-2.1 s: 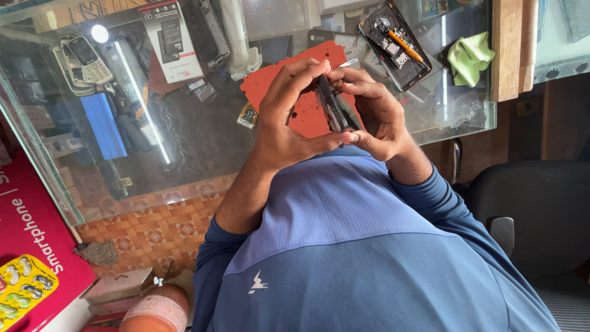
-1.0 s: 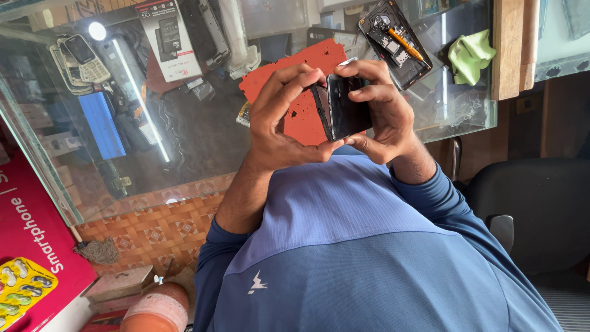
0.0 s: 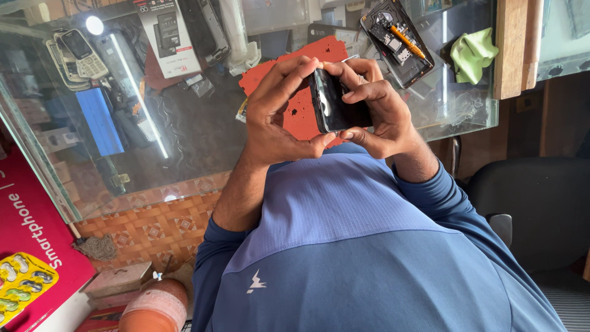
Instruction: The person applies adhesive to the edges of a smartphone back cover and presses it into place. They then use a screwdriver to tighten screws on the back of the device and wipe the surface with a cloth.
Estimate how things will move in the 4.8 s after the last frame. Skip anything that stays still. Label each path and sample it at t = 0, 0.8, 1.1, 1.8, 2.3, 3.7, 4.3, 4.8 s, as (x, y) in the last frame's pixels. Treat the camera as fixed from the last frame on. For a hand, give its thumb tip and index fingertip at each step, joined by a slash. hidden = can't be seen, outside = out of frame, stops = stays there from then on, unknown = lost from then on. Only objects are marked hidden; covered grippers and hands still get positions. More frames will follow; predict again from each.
black smartphone frame: (319, 101) (322, 109) (322, 109) (323, 107) (327, 105) (318, 112) (286, 103) (286, 98)
phone display panel: (344, 101) (329, 106) (330, 107) (336, 107) (352, 106) (360, 97) (380, 65) (426, 9)
left hand: (330, 130)/(315, 64) (333, 113)/(314, 50) (331, 112)/(316, 51) (340, 126)/(320, 50) (339, 125)/(321, 50) (319, 124)/(311, 55) (250, 75)/(304, 63) (272, 70)/(267, 38)
right hand: (340, 141)/(346, 98) (323, 103)/(327, 87) (319, 103)/(327, 87) (342, 86)/(336, 85) (343, 87)/(340, 85) (386, 50)/(391, 38) (432, 23)/(424, 22) outside

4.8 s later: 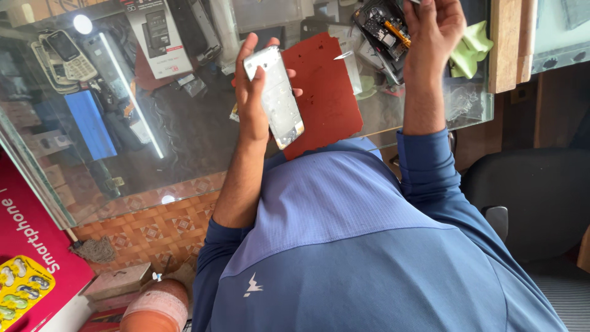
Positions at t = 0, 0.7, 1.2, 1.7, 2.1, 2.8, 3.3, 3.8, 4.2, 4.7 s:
black smartphone frame: (275, 97) (278, 93) (280, 95) (282, 93) (284, 93) (285, 93) (284, 93) (284, 93) (274, 88) (267, 83)
small grimy bottle with nozzle: hidden hidden hidden (400, 21) (323, 78) (308, 75) (324, 69) (335, 89) (355, 133) (348, 134)
thin metal scraping tool: (344, 55) (344, 53) (335, 40) stops
left hand: (259, 69)/(253, 36) (270, 70)/(261, 45) (270, 73)/(260, 44) (272, 73)/(263, 44) (272, 73)/(264, 46) (273, 73)/(265, 47) (274, 74)/(265, 47) (274, 74)/(267, 46) (264, 70)/(253, 41) (255, 72)/(239, 42)
right hand: outside (341, 52)/(341, 49) outside (396, 4)/outside (318, 89)/(315, 58) (303, 86)/(304, 56) (318, 77)/(321, 51) (329, 96)/(332, 71) (348, 141)/(350, 119) (341, 142)/(344, 119)

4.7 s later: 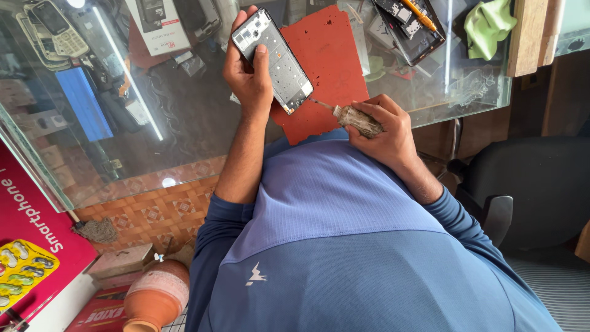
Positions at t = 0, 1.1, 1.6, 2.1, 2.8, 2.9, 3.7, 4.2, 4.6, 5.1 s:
black smartphone frame: (273, 61) (264, 53) (249, 91) (270, 114) (286, 122) (287, 123) (266, 103) (266, 111) (260, 108) (276, 112)
left hand: (260, 48)/(243, 14) (257, 58)/(204, 36) (246, 101)/(161, 84) (267, 130)/(186, 116) (282, 139)/(206, 135) (283, 139)/(208, 137) (263, 116)/(176, 103) (267, 123)/(172, 124) (255, 118)/(167, 107) (273, 125)/(191, 115)

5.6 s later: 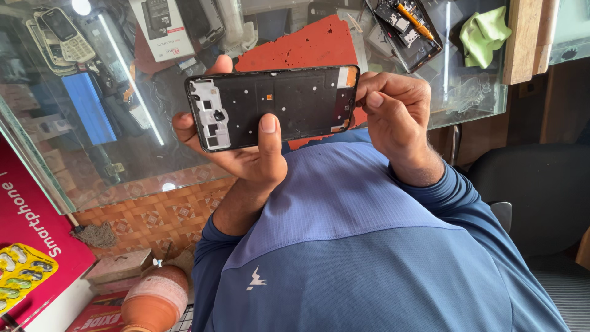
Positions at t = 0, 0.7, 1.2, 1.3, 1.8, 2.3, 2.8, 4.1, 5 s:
black smartphone frame: (273, 107) (181, 84) (160, 89) (166, 87) (216, 83) (255, 108) (251, 82) (279, 72) (287, 70)
left hand: (268, 118)/(188, 102) (196, 91)/(115, 106) (161, 96)/(90, 102) (165, 95)/(94, 99) (213, 90)/(153, 87) (256, 114)/(185, 113) (251, 87)/(205, 57) (281, 78)/(249, 26) (296, 74)/(265, 16)
right hand: (372, 95)/(357, 99) (402, 35)/(410, 50) (494, 52)/(496, 49) (498, 60)/(494, 44) (418, 78)/(437, 32) (332, 99)/(328, 91) (368, 71)/(366, 72) (352, 25)/(357, 23) (297, 29)/(303, 27)

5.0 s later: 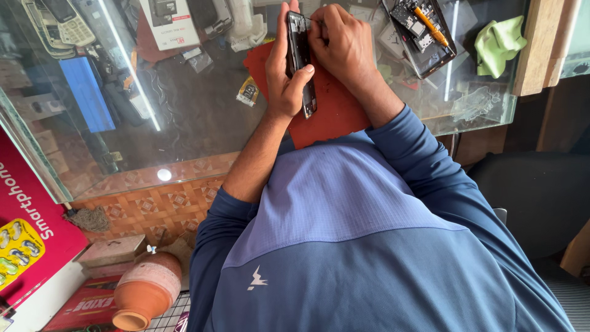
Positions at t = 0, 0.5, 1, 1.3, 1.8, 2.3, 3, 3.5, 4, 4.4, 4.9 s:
right hand: (313, 23)/(319, 21) (313, 24)/(318, 21) (311, 34)/(315, 30) (313, 52)/(315, 49) (322, 94)/(324, 92) (326, 106)/(330, 103) unknown

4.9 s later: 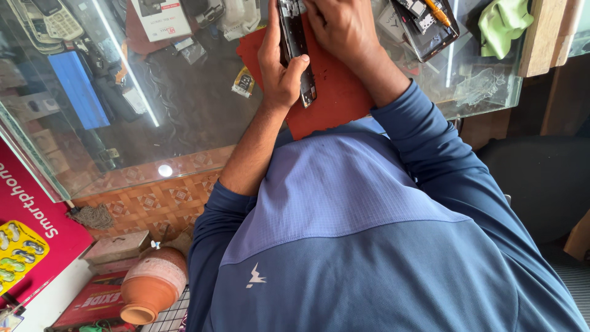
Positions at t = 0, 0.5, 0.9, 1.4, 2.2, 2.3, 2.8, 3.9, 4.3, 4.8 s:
black smartphone frame: (297, 51) (296, 51) (296, 51) (298, 53) (297, 62) (288, 54) (278, 53) (282, 67) (285, 69) (292, 82)
left hand: (302, 60)/outside (300, 56)/outside (301, 57)/outside (303, 61)/outside (287, 71)/(280, 30) (267, 66)/(259, 15) (299, 76)/(247, 11) (304, 89)/(272, 27) (310, 88)/(279, 34) (311, 97)/(288, 59)

